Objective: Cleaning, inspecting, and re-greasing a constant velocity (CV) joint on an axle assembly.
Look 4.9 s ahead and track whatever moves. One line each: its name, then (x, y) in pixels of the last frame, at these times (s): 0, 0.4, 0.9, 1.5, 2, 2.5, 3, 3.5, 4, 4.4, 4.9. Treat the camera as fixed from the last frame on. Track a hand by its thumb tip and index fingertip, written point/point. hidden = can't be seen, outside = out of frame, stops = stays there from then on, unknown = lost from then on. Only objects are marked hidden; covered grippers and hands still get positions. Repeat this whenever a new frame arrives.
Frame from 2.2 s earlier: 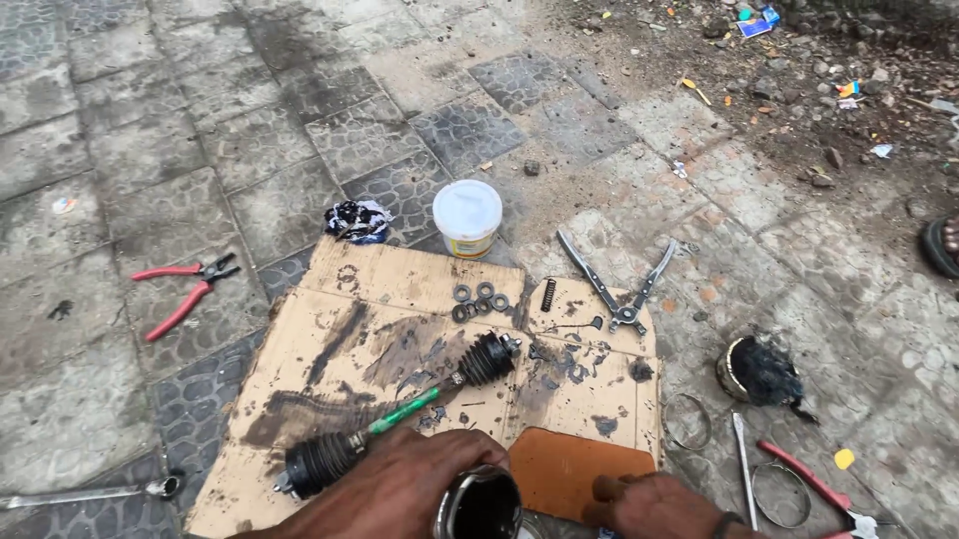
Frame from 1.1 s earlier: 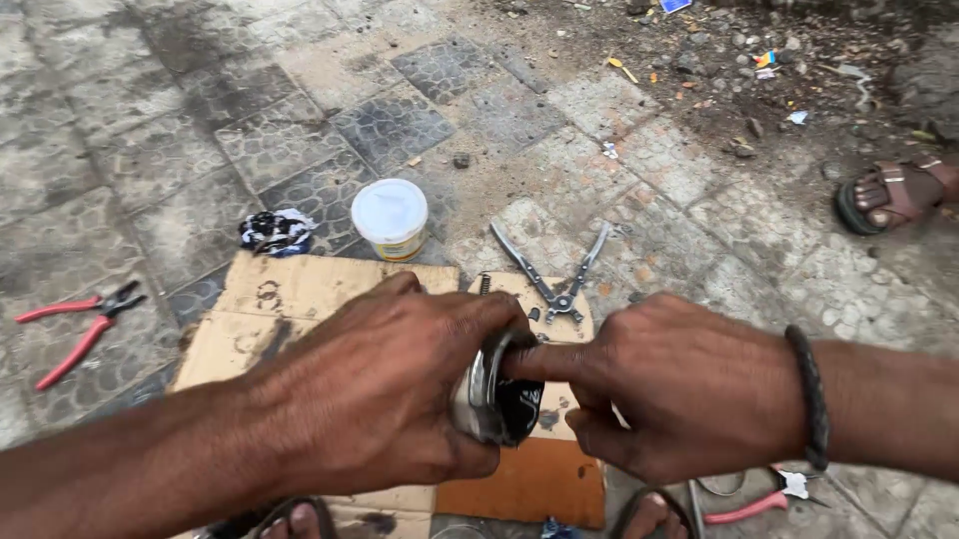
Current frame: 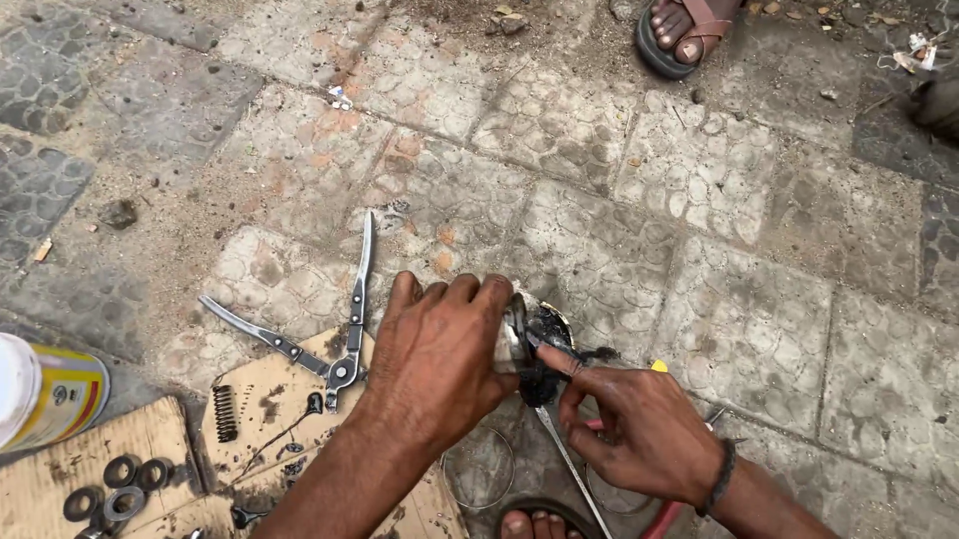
metal CV joint housing cup: (512, 335) (503, 339) (484, 367) (491, 396) (510, 380) (503, 361) (487, 376) (494, 430) (520, 399) (515, 372) (498, 317)
left hand: (508, 390)/(499, 287) (511, 393)/(478, 290) (505, 421)/(455, 321) (481, 446)/(484, 343) (498, 424)/(492, 326) (514, 421)/(484, 314) (504, 442)/(489, 332) (479, 478)/(509, 376) (476, 380)/(520, 335) (480, 386)/(517, 318) (510, 372)/(491, 267)
right hand: (579, 430)/(539, 339) (535, 368)/(536, 322) (535, 348)/(566, 335) (531, 476)/(519, 448) (537, 443)/(551, 425) (541, 379)/(556, 330) (557, 385)/(580, 334) (533, 475)/(528, 448) (556, 536)/(521, 415) (541, 492)/(519, 380) (551, 402)/(559, 350)

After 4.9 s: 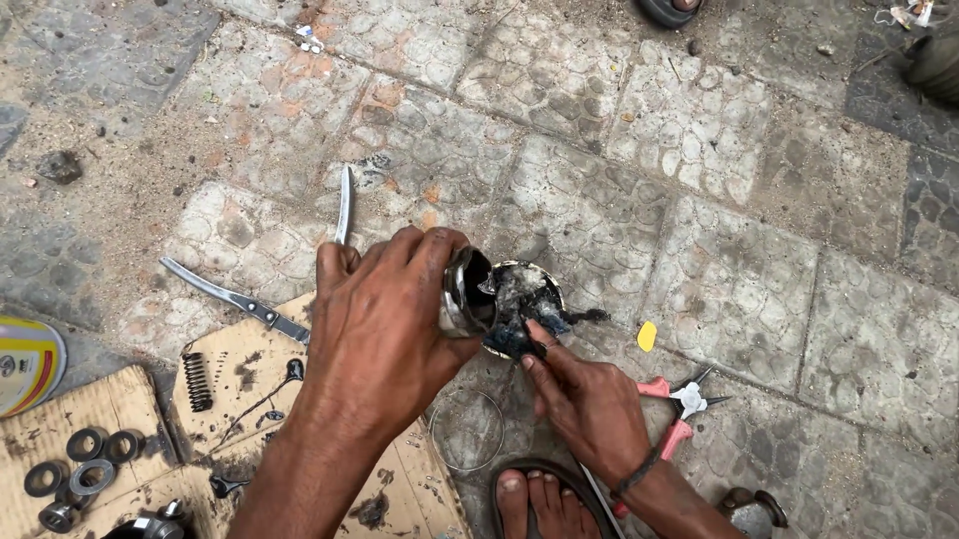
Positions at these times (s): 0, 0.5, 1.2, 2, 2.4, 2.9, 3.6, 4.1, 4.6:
metal CV joint housing cup: (469, 290) (360, 369) (288, 460) (319, 472) (307, 470) (351, 449) (357, 472) (409, 495) outside
blue-grey wad of cotton waste: hidden hidden (353, 415) (339, 441) (329, 446) (362, 456) (389, 466) (441, 425) (403, 495)
left hand: (483, 348)/(460, 238) (408, 411)/(364, 334) (384, 492)/(344, 415) (358, 501)/(307, 410) (357, 490)/(290, 411) (358, 479)/(319, 408) (410, 481)/(268, 343) (392, 530)/(329, 356) outside/(319, 399)
right hand: (527, 378)/(533, 324) outside/(428, 532) (412, 455)/(418, 381) (400, 503)/(343, 466) (416, 520)/(339, 459) (394, 531)/(333, 437) (421, 472)/(419, 447) (426, 402)/(436, 404) (388, 464)/(387, 448)

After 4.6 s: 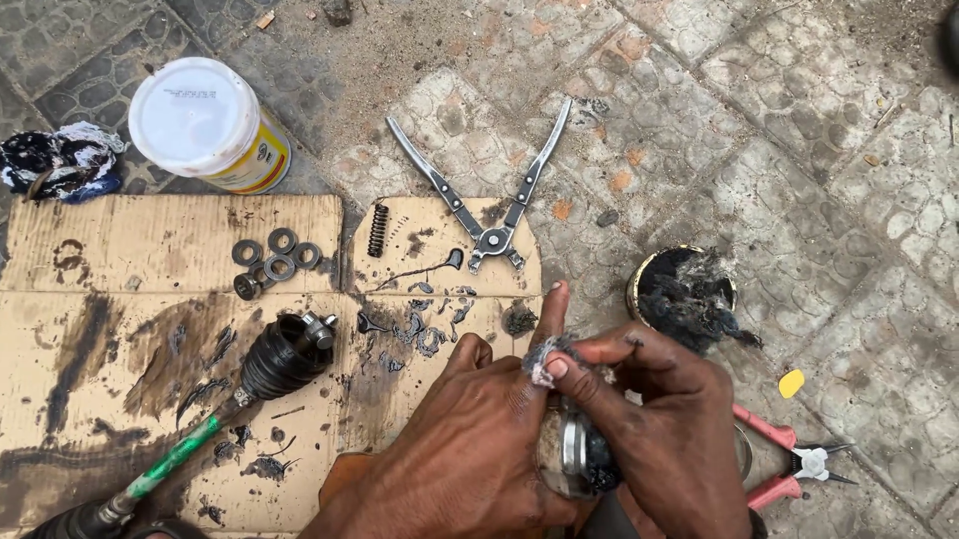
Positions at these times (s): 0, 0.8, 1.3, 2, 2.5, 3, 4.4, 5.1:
metal CV joint housing cup: (575, 452) (496, 397) (504, 434) (447, 385) (437, 379) (447, 383) (412, 393) (416, 410)
blue-grey wad of cotton waste: (572, 397) (535, 420) (527, 453) (565, 418) (518, 392) (474, 375) (630, 383) (427, 402)
left hand: (599, 502)/(540, 281) (528, 462)/(472, 253) (515, 487)/(526, 284) (461, 446)/(440, 271) (446, 427)/(452, 350) (440, 438)/(456, 350) (422, 441)/(410, 357) (435, 453)/(430, 370)
right hand: (569, 365)/(571, 352) (566, 435)/(554, 428) (573, 475)/(504, 441) (597, 488)/(574, 431) (545, 423)/(533, 378) (517, 416)/(491, 385) (665, 429)/(654, 388) (452, 426)/(443, 391)

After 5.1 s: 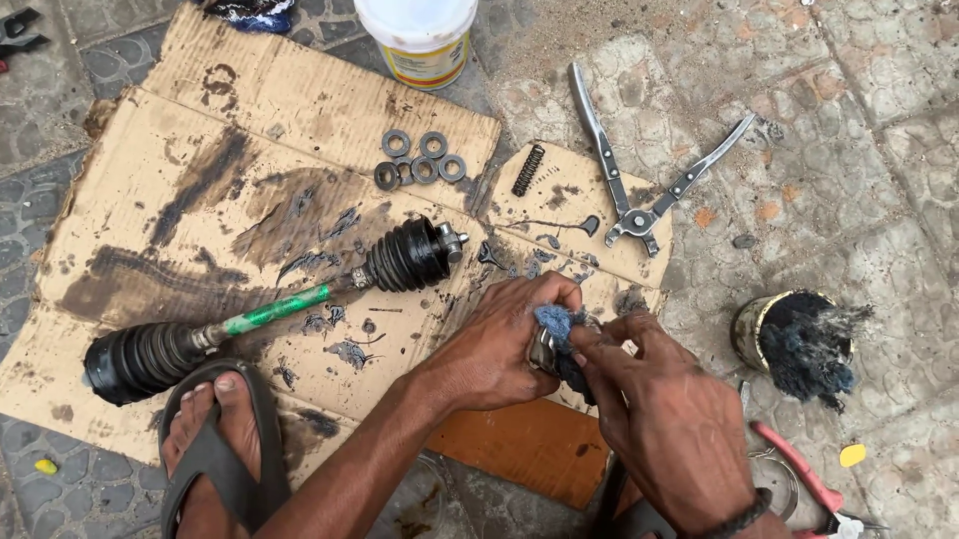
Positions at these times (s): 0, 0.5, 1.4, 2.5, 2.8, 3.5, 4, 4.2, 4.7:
metal CV joint housing cup: (544, 344) (565, 342) (547, 334) (554, 332) (547, 326) (549, 340) (550, 336) (550, 334) (550, 342)
blue-grey wad of cotton waste: (563, 341) (567, 345) (573, 350) (556, 336) (583, 353) (627, 380) (808, 365) (955, 351) (863, 333)
left hand: (548, 389)/(573, 314) (550, 386)/(576, 308) (560, 385)/(569, 308) (550, 377)/(563, 300) (561, 370)/(561, 296) (555, 397)/(580, 310) (552, 389)/(575, 295) stops
right hand: (586, 371)/(580, 337) (610, 400)/(599, 354) (605, 360)/(612, 347) (557, 412)/(570, 334) (601, 418)/(604, 345) (677, 439)/(655, 370) (859, 400)/(844, 383) outside (798, 412)/(800, 372)

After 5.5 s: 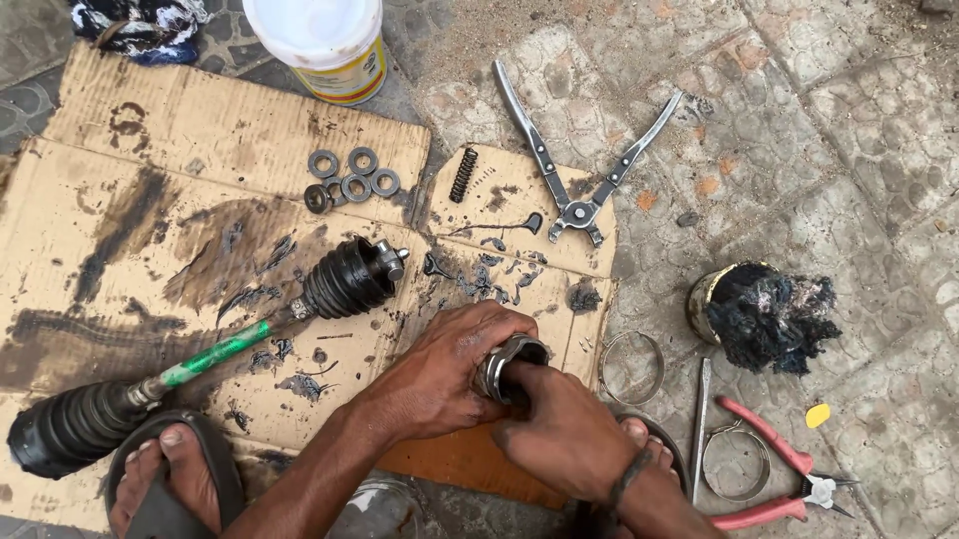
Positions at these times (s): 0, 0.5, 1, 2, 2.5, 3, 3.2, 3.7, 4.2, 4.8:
metal CV joint housing cup: (511, 370) (524, 362) (512, 357) (505, 367) (513, 373) (495, 364) (507, 359) (497, 352) (507, 358) (505, 376)
left hand: (510, 424)/(533, 330) (532, 407)/(546, 329) (530, 405)/(539, 317) (518, 398)/(508, 325) (510, 411)/(517, 331) (515, 392)/(494, 317) (529, 384)/(512, 308) (533, 375)/(503, 310) (520, 388)/(505, 313) (518, 408)/(511, 329)
right hand: (508, 425)/(507, 393) (744, 437)/(676, 380) (787, 348)/(798, 346) (514, 449)/(497, 366) (486, 436)/(486, 406) (598, 433)/(593, 373) (788, 363)/(823, 338) (786, 323)/(806, 321) (604, 436)/(569, 365) (538, 439)/(505, 382)

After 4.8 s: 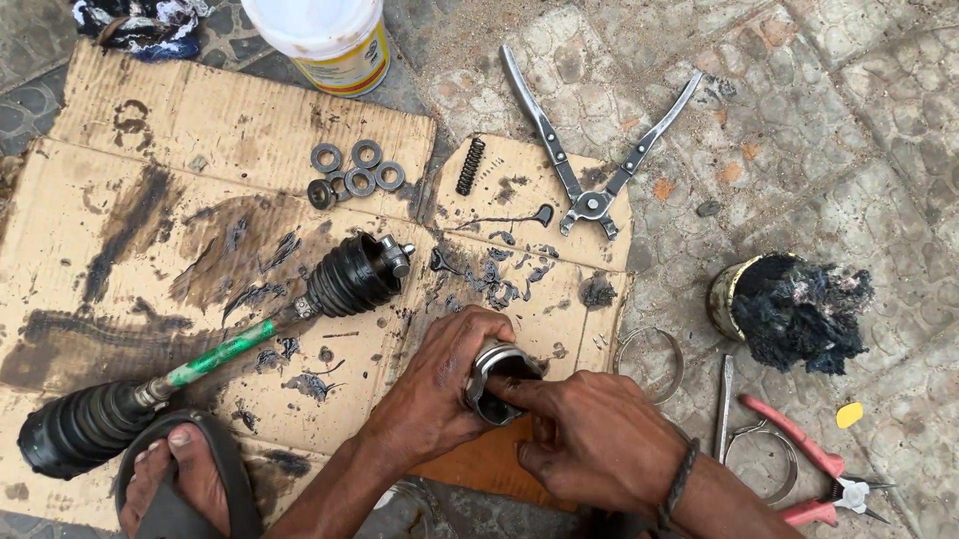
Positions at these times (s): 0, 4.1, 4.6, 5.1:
metal CV joint housing cup: (502, 383) (446, 328) (446, 328) hidden
black, white and blue rag: (139, 25) (661, 368) (757, 388) (616, 242)
left hand: (516, 418)/(508, 332) (639, 393)/(643, 365) (652, 420)/(652, 365) (665, 290)/(704, 216)
right hand: (537, 454)/(502, 390) (640, 389)/(670, 339) unknown

